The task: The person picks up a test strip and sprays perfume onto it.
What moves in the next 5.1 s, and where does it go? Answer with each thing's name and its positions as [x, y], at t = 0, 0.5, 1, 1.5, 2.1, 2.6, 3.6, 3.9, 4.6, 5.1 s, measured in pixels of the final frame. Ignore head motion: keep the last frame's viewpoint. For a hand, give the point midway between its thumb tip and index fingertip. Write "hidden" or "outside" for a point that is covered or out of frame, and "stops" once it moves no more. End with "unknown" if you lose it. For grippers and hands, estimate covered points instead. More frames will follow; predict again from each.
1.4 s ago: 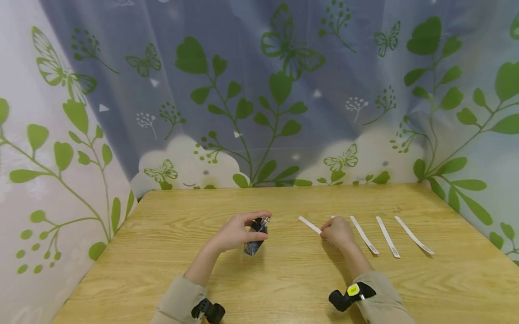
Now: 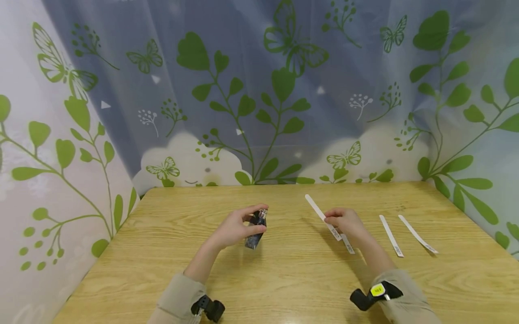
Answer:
white paper test strip: [323, 218] [318, 222] [310, 230] [304, 234] stops
right hand: [321, 215] [315, 220] [308, 228] [303, 232] stops

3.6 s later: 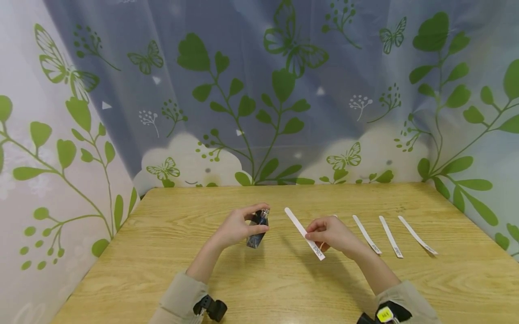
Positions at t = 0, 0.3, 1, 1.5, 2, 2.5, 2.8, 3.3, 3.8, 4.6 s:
dark perfume bottle: [258, 229] [258, 230] [257, 228] [258, 228] [256, 228] [248, 223] [243, 223] [225, 225] [211, 227] [210, 229]
white paper test strip: [304, 234] [305, 233] [305, 233] [305, 233] [306, 233] [313, 232] [318, 226] [318, 222] [315, 224] [319, 231]
left hand: [270, 214] [271, 215] [269, 213] [270, 213] [268, 211] [256, 205] [246, 203] [229, 210] [216, 213] [215, 214]
right hand: [303, 232] [303, 232] [304, 232] [304, 232] [304, 232] [310, 230] [314, 224] [314, 221] [313, 224] [318, 231]

